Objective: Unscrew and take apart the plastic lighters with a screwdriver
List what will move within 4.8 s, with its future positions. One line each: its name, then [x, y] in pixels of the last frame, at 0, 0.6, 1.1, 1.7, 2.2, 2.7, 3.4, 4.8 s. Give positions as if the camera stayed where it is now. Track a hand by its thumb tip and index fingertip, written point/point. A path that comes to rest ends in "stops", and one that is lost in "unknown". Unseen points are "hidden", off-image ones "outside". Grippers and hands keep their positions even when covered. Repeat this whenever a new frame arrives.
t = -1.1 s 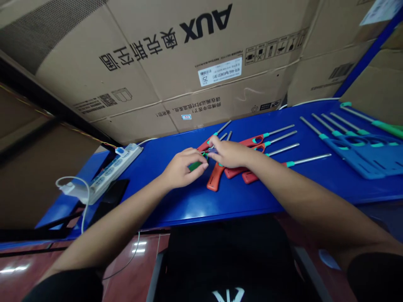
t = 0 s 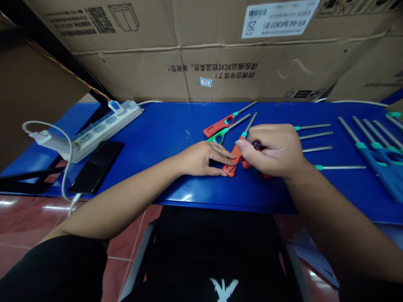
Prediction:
small screwdriver with purple handle: [254, 147] hidden hidden hidden hidden [234, 122] [229, 132] [226, 133]
left hand: [227, 176]/[237, 168] [228, 176]/[236, 172] [228, 176]/[236, 172] [228, 174]/[237, 172] [228, 175]/[237, 170] [232, 177]/[234, 177] [229, 173]/[227, 175] [226, 176]/[229, 179]
right hand: [238, 141]/[256, 158] [235, 164]/[241, 164] [239, 163]/[235, 161] [245, 161]/[238, 157] [257, 166]/[230, 165] [237, 119]/[231, 124] [233, 133]/[229, 135] [229, 139]/[225, 135]

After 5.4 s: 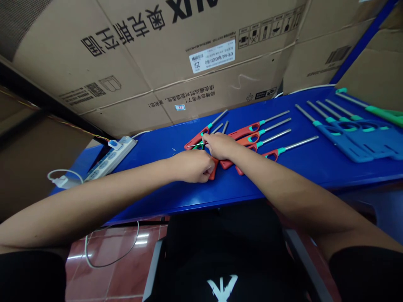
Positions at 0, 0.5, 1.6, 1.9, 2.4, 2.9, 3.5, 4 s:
small screwdriver with purple handle: [204, 143] [205, 143] [204, 144] [204, 144] [198, 129] [176, 142] [175, 156] [179, 148]
left hand: [204, 175]/[205, 179] [205, 177]/[207, 179] [170, 150]/[169, 150] [171, 153]/[171, 153] [185, 169]/[181, 162] [190, 170]/[185, 162] [192, 168]/[186, 163] [192, 168]/[187, 160]
right hand: [208, 147]/[204, 144] [207, 147]/[205, 144] [206, 145]/[205, 146] [207, 145]/[206, 146] [198, 132]/[202, 128] [166, 143]/[184, 146] [173, 162]/[190, 157] [168, 149]/[190, 149]

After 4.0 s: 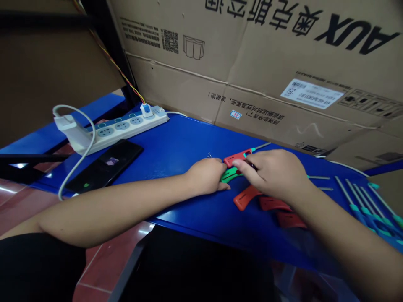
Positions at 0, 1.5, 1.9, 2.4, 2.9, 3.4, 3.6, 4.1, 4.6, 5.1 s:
small screwdriver with purple handle: [242, 169] [237, 166] [237, 167] [237, 169] [240, 169] [243, 168] [244, 168] [238, 171] [251, 147] [235, 155]
left hand: [228, 189]/[223, 175] [230, 190]/[230, 176] [229, 189]/[231, 174] [231, 190]/[231, 175] [232, 190]/[232, 175] [232, 191]/[233, 173] [232, 192]/[235, 172] [228, 190]/[228, 177] [228, 187]/[227, 182] [226, 182]/[225, 186]
right hand: [233, 164]/[250, 174] [235, 169]/[224, 158] [235, 165]/[233, 162] [238, 173]/[224, 161] [240, 169]/[231, 163] [242, 169]/[233, 155] [243, 176]/[227, 163] [241, 169]/[234, 159] [260, 144]/[253, 146] [240, 151]/[234, 154]

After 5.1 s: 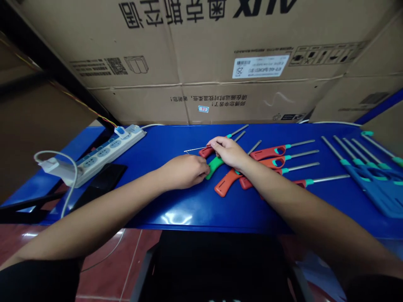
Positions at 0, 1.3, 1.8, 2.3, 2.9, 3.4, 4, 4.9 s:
small screwdriver with purple handle: [208, 148] [207, 149] [210, 145] [214, 139] [223, 129] [213, 138] [220, 133] hidden
left hand: [203, 176]/[205, 179] [185, 165]/[186, 166] [186, 156]/[185, 156] [186, 153]/[185, 150] [188, 128]/[189, 136] [205, 161]/[203, 154] [203, 161]/[204, 153] [204, 163]/[202, 160]
right hand: [210, 143]/[207, 147] [209, 145]/[206, 149] [212, 141]/[207, 145] [216, 136]/[212, 139] [221, 131]/[220, 131] [200, 133]/[214, 142] [207, 129]/[220, 141] [195, 142]/[200, 141]

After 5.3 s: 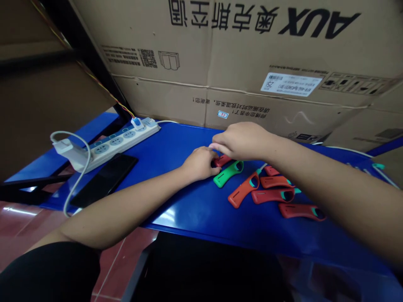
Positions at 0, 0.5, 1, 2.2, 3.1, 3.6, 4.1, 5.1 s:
right hand: [215, 146]/[222, 148] [221, 150]/[209, 142] [220, 151]/[212, 142] [223, 146]/[219, 143] [224, 145]/[222, 138] [221, 150]/[214, 144] [222, 149]/[211, 141] [226, 157]/[210, 146]

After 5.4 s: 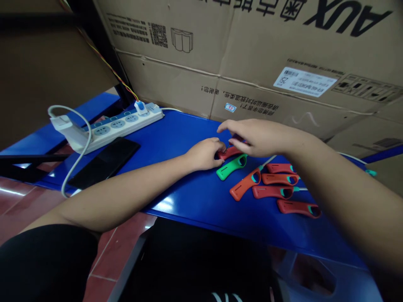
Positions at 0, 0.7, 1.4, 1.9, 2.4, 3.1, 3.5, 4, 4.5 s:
small screwdriver with purple handle: [236, 138] [242, 132] [244, 139] [231, 138] stops
left hand: [222, 161]/[223, 156] [221, 160]/[224, 155] [221, 160]/[224, 154] [223, 155]/[224, 157] [221, 151]/[221, 157] [228, 157]/[223, 160] [224, 155]/[222, 158] [224, 154]/[223, 159] [231, 159]/[227, 161]
right hand: [231, 142]/[218, 134] [233, 131]/[228, 129] [244, 144]/[236, 141] [236, 136]/[231, 138] [234, 137]/[229, 138] [233, 138]/[229, 139] [234, 139]/[229, 139] [232, 139]/[228, 139] [233, 139]/[234, 135]

